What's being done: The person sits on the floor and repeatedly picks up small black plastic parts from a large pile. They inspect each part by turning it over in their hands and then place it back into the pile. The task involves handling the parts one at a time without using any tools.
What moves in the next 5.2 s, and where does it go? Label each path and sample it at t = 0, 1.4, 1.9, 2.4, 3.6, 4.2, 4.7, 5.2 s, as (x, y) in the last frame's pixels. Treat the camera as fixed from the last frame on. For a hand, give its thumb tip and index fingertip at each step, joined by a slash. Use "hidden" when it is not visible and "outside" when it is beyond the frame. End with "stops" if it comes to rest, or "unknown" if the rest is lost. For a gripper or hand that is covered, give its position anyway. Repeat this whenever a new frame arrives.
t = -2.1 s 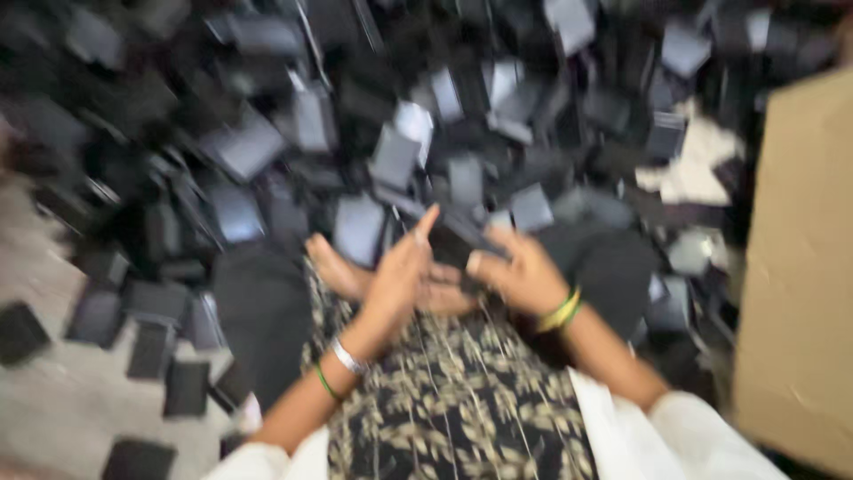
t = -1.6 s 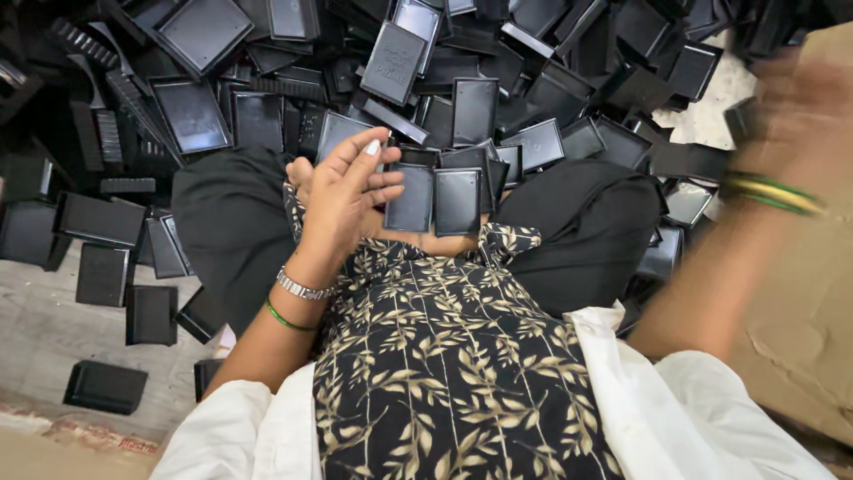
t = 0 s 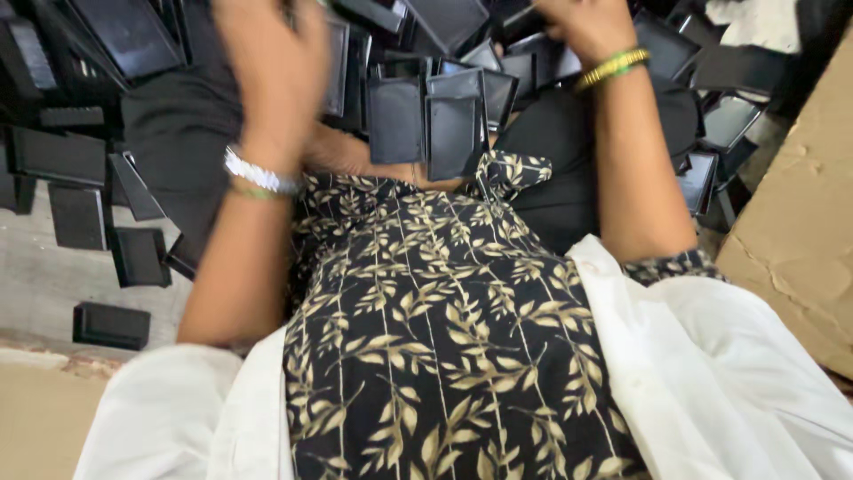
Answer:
bunch of black plastic trays: (429, 120) (440, 61) outside hidden hidden hidden hidden hidden
left hand: (320, 2)/outside (420, 34)/outside outside outside (236, 60)/(152, 22) (251, 54)/(159, 3) (269, 69)/(178, 21) (268, 68)/(181, 22)
right hand: (523, 31)/(530, 1) (450, 31)/(433, 35) outside outside unknown

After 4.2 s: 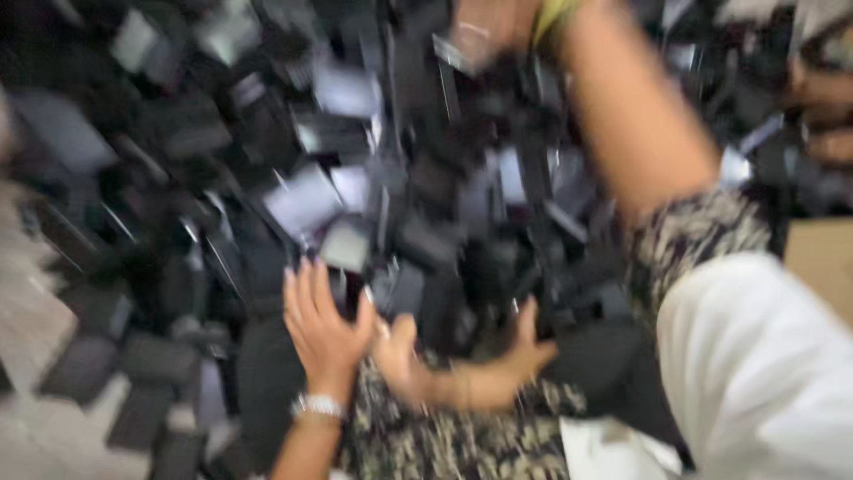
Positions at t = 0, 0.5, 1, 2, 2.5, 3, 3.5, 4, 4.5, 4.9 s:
left hand: (365, 290)/(318, 258) (370, 298)/(321, 266) (368, 297)/(321, 265) (374, 299)/(316, 265) (369, 294)/(312, 264) (357, 286)/(306, 260) (443, 354)/(427, 302) (432, 311)/(452, 261) (445, 312)/(440, 248) (469, 304)/(417, 241)

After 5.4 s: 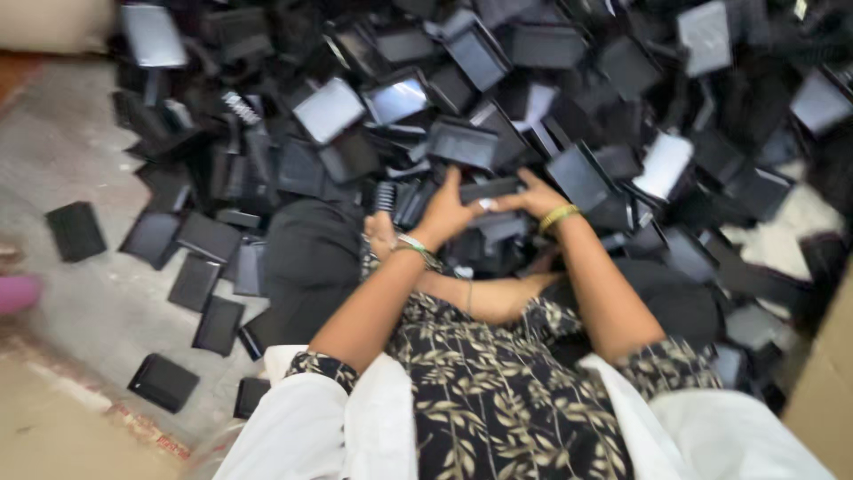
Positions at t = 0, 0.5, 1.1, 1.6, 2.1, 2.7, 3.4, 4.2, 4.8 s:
bunch of black plastic case parts: (490, 203) (483, 208) (474, 208) (500, 227) (492, 226) (485, 222) (499, 221) (487, 220) (479, 225)
left hand: (492, 202)/(455, 158) (478, 222)/(461, 158) (466, 260)/(447, 179) (484, 287)/(472, 201) (479, 283)/(463, 202) (476, 277)/(459, 201) (495, 276)/(470, 199) (479, 278)/(458, 205) (474, 280)/(450, 207)
right hand: (490, 205)/(519, 171) (487, 214)/(496, 176) (474, 247)/(479, 190) (493, 276)/(501, 214) (485, 274)/(492, 216) (481, 270)/(492, 214) (499, 265)/(509, 211) (484, 268)/(495, 212) (484, 280)/(497, 217)

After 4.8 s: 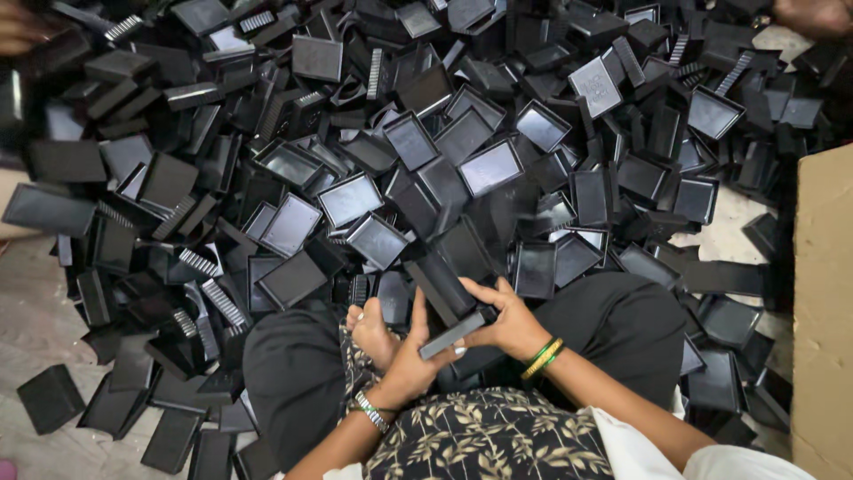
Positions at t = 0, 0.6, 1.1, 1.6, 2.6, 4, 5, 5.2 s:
black plastic case with brush: hidden hidden hidden hidden (479, 268) (459, 301) (690, 257) hidden

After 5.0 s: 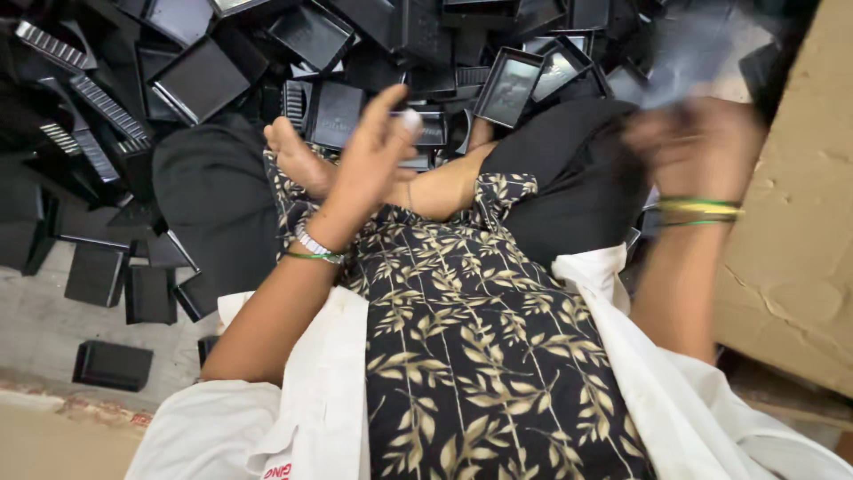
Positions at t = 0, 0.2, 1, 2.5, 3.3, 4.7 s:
black plastic case with embossed lettering: (421, 128) (421, 128) (449, 164) (456, 161) hidden hidden
black plastic case with brush: hidden hidden hidden hidden (465, 88) (567, 100)
left hand: (411, 129)/(400, 95) (358, 112)/(348, 93) (417, 167)/(421, 162) (456, 170)/(443, 105) (396, 124)/(389, 102) (413, 115)/(396, 116)

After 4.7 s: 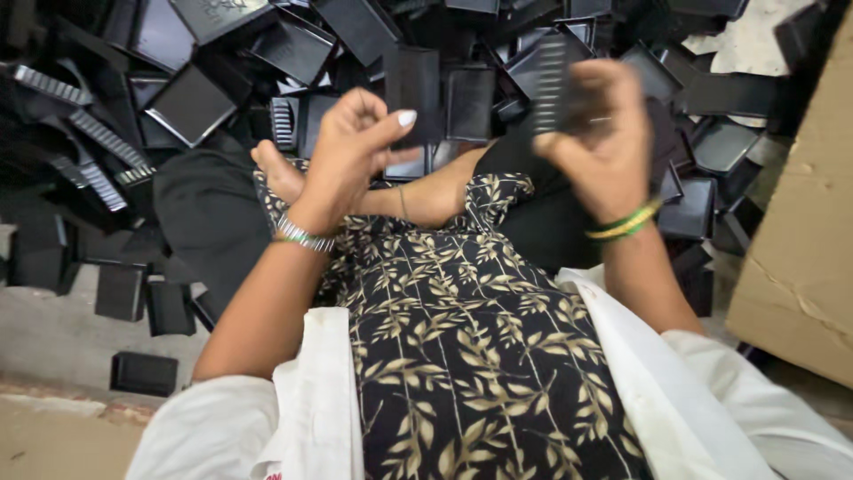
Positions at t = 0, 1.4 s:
left hand: (403, 119)/(386, 121) (415, 147)/(416, 143)

